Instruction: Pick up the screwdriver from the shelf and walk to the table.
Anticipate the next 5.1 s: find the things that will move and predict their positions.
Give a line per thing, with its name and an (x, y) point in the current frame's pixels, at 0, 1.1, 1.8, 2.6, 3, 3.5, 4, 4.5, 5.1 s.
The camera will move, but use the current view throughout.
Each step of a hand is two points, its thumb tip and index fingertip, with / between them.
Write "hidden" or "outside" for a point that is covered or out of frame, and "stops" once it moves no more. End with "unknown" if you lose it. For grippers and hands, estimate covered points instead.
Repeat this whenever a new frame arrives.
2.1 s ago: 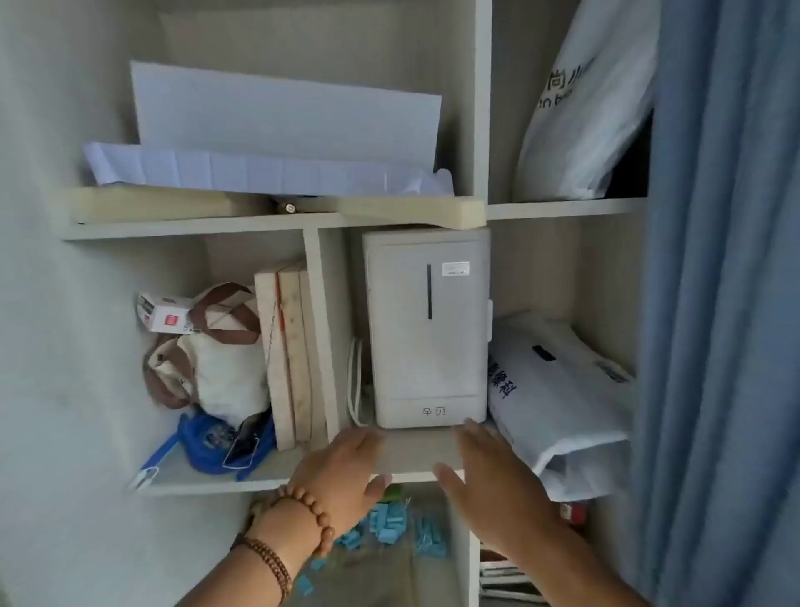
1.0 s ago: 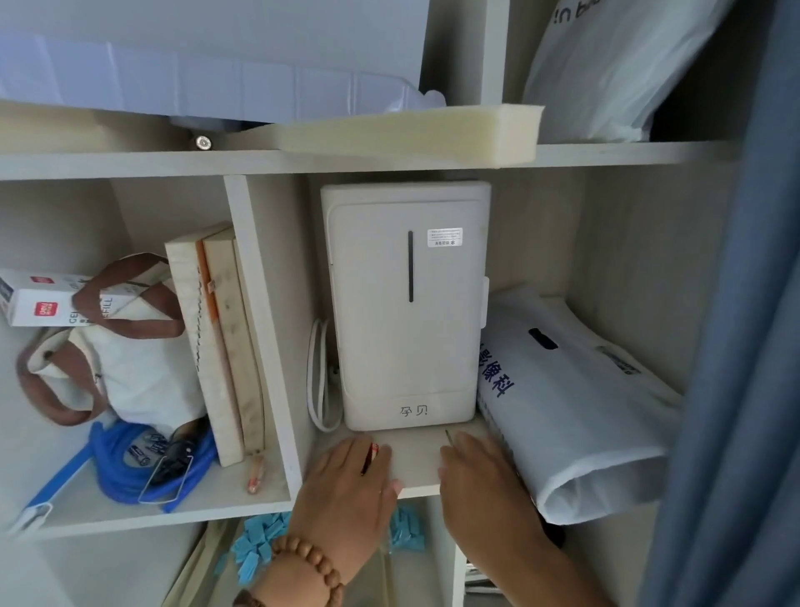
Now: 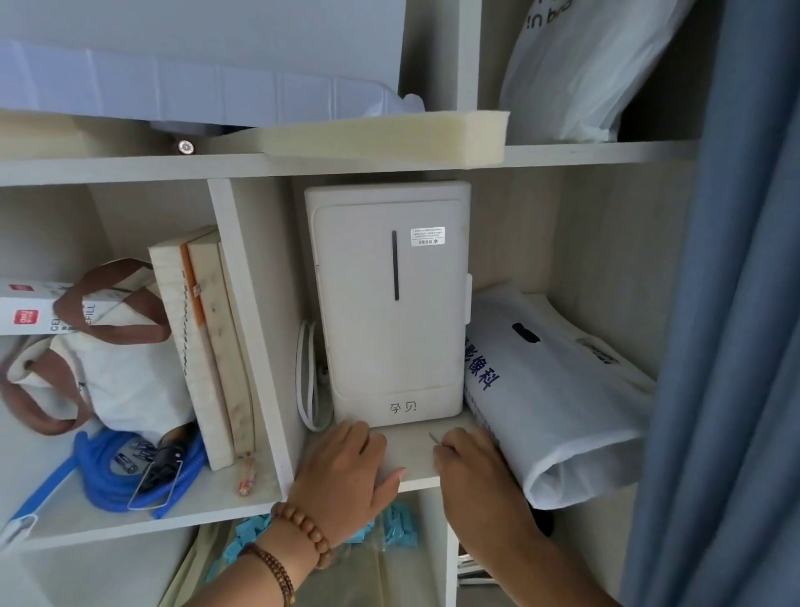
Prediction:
small black-handled screwdriver: (438, 442) outside hidden hidden hidden outside outside outside outside
left hand: (401, 467)/(372, 464) outside unknown
right hand: (472, 502)/(453, 495) outside unknown

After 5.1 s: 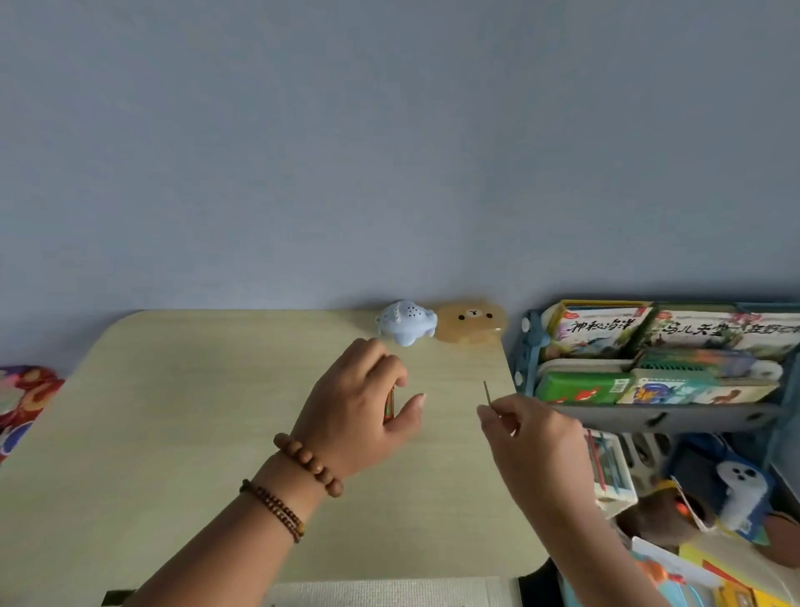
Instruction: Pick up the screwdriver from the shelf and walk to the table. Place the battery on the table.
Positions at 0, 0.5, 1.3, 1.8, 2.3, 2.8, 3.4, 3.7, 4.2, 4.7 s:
small black-handled screwdriver: (494, 409) (486, 424) (475, 432) (475, 463) (478, 470) (480, 473) (477, 477) (478, 474) stops
bunch of three orange and blue batteries: (390, 404) (415, 450) (408, 442) (412, 475) (405, 478) (392, 479) stops
left hand: (417, 392)/(393, 388) (438, 440)/(417, 434) (446, 479)/(429, 440) (440, 496)/(423, 456) (429, 510)/(420, 462) (412, 504)/(416, 473) (409, 505)/(415, 472) (409, 503)/(416, 472) (411, 504)/(417, 472) (409, 495)/(417, 438)
right hand: (484, 409)/(487, 418) (474, 436)/(485, 446) (470, 444)/(477, 448) (470, 450)/(484, 460) (466, 451)/(480, 458) (469, 455)/(480, 459) (474, 469)/(481, 476) (476, 470)/(481, 475) (470, 472)/(478, 471) (469, 474)/(477, 473)

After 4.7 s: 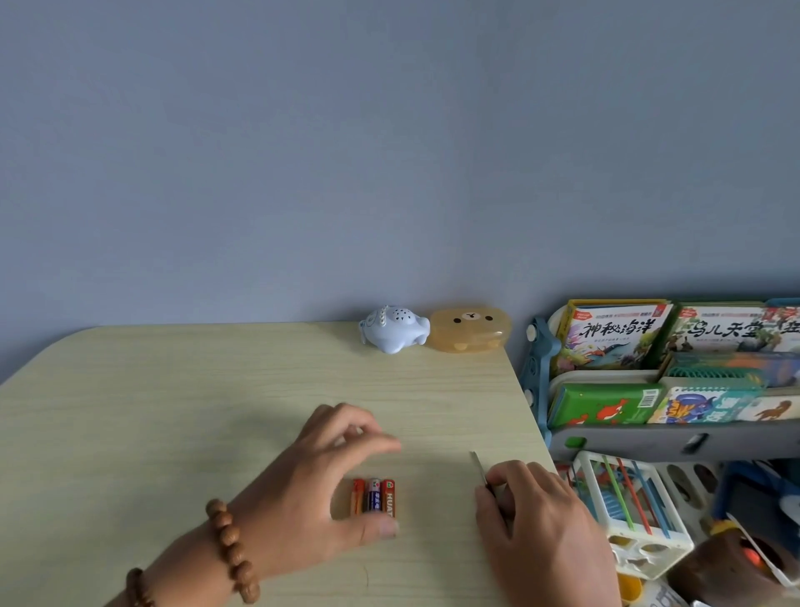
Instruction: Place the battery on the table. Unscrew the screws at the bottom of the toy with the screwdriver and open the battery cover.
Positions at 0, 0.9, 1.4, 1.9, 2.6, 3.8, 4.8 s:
small black-handled screwdriver: (489, 486) (490, 480) (531, 521) (534, 565) (534, 565) (531, 478) (501, 465)
light blue airplane toy: (394, 328) (401, 356) (448, 462) (466, 463) (454, 485) (448, 489) (446, 490)
light blue battery cover: hidden hidden hidden (464, 468) (453, 476) (448, 479) (447, 479)
left hand: (394, 531)/(404, 452) (404, 383)/(404, 332) (464, 513)/(458, 423) (473, 529)/(469, 376) (456, 530)/(460, 439) (447, 524)/(449, 449) (447, 524)/(447, 448)
right hand: (476, 505)/(486, 503) (481, 502)/(488, 506) (506, 532)/(519, 509) (502, 474)/(505, 469) (470, 537)/(469, 440) (537, 471)/(525, 472) (498, 447)/(499, 453)

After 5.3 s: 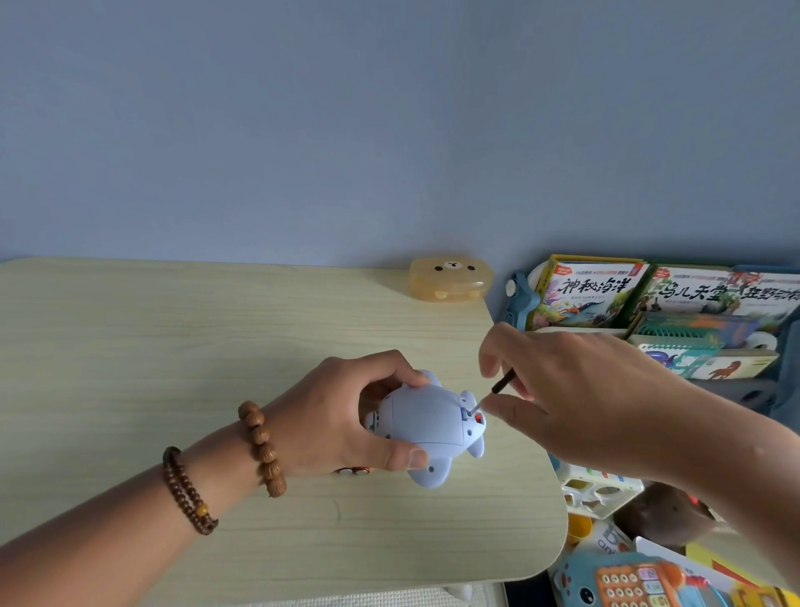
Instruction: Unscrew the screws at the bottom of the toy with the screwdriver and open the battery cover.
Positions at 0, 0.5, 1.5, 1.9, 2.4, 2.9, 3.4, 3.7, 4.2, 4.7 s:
small black-handled screwdriver: (498, 387) (490, 386) (495, 387) (497, 387) (501, 405) (501, 421) (501, 436) (501, 436) hidden hidden
light blue airplane toy: (425, 426) (424, 427) (426, 428) (427, 427) (426, 428) (425, 428) (429, 425) (431, 428) (464, 415) (482, 404)
left hand: (424, 459)/(427, 386) (423, 459)/(425, 388) (425, 463)/(428, 391) (425, 461)/(427, 388) (424, 461)/(428, 392) (424, 464)/(424, 391) (433, 462)/(430, 388) (449, 422)/(437, 380) (499, 407)/(446, 377) (486, 393)/(446, 368)
right hand: (469, 394)/(481, 370) (462, 390)/(475, 370) (473, 388)/(488, 380) (470, 387)/(481, 374) (464, 404)/(488, 386) (481, 413)/(495, 411) (437, 467)/(448, 368) (433, 466)/(443, 393) (441, 467)/(453, 407) (436, 469)/(456, 409)

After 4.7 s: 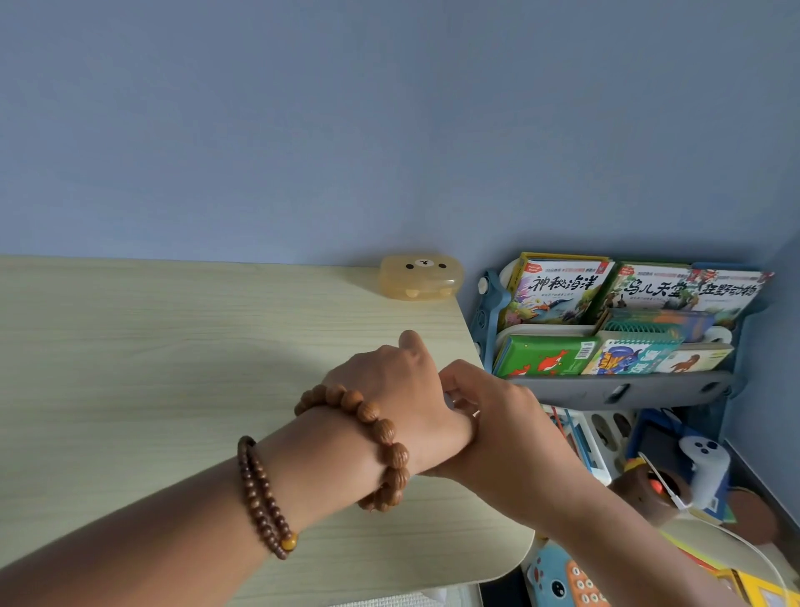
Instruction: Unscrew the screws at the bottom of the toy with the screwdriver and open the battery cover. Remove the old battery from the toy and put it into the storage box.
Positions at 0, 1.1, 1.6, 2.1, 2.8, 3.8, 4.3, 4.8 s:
light blue airplane toy: (450, 403) (394, 476) (420, 440) (413, 423) (393, 416) (394, 423) stops
light blue battery cover: hidden hidden hidden (397, 405) (206, 399) (200, 406) stops
left hand: (455, 392)/(414, 367) (451, 394)/(409, 370) (439, 384)/(414, 381) (422, 435)/(431, 375) (230, 428)/(183, 403) (301, 476)/(279, 372) (407, 459)/(412, 361) (394, 424)/(404, 368)
right hand: (403, 472)/(423, 410) (401, 466)/(417, 410) (402, 462)/(413, 407) (396, 459)/(416, 401) (389, 455)/(407, 394) (400, 466)/(406, 382) (424, 359)/(426, 312) (413, 295)/(408, 252)

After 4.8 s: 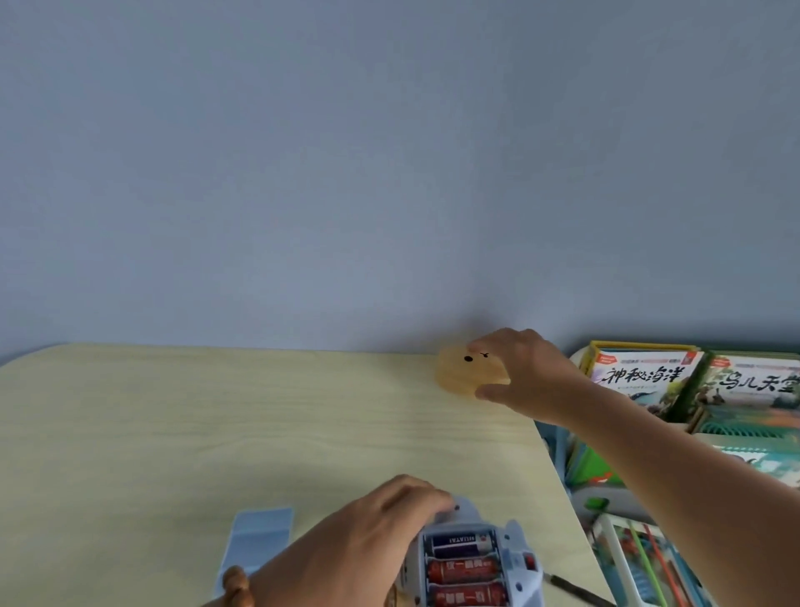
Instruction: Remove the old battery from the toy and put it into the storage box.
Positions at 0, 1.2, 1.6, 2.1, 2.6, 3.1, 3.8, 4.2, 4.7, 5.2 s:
light blue airplane toy: (468, 569) (467, 573) (467, 573) (467, 573) (467, 573) (467, 573) (496, 593) (500, 602) (495, 583) (475, 577)
translucent yellow bear-face storage box: (475, 369) (447, 412) (464, 423) (451, 453) (450, 456) (464, 467) stops
dark blue AA battery: (459, 543) (459, 541) (459, 541) (459, 541) (459, 541) (459, 541) (481, 545) (480, 547) (480, 550) (458, 521)
left hand: (468, 570)/(475, 491) (436, 464)/(403, 352) (417, 473)/(416, 461) (416, 499)/(421, 482) (417, 507)/(422, 490) (449, 566)/(447, 498) (521, 542)/(501, 523) (530, 547)/(505, 522) (507, 586)/(508, 559) (482, 490)/(494, 485)
right hand: (475, 391)/(468, 342) (462, 347)/(455, 351) (458, 334)/(465, 363) (433, 386)/(441, 386) (428, 390)/(439, 393) outside/(477, 467) outside/(483, 544) outside/(484, 546) outside/(499, 567) outside/(487, 543)

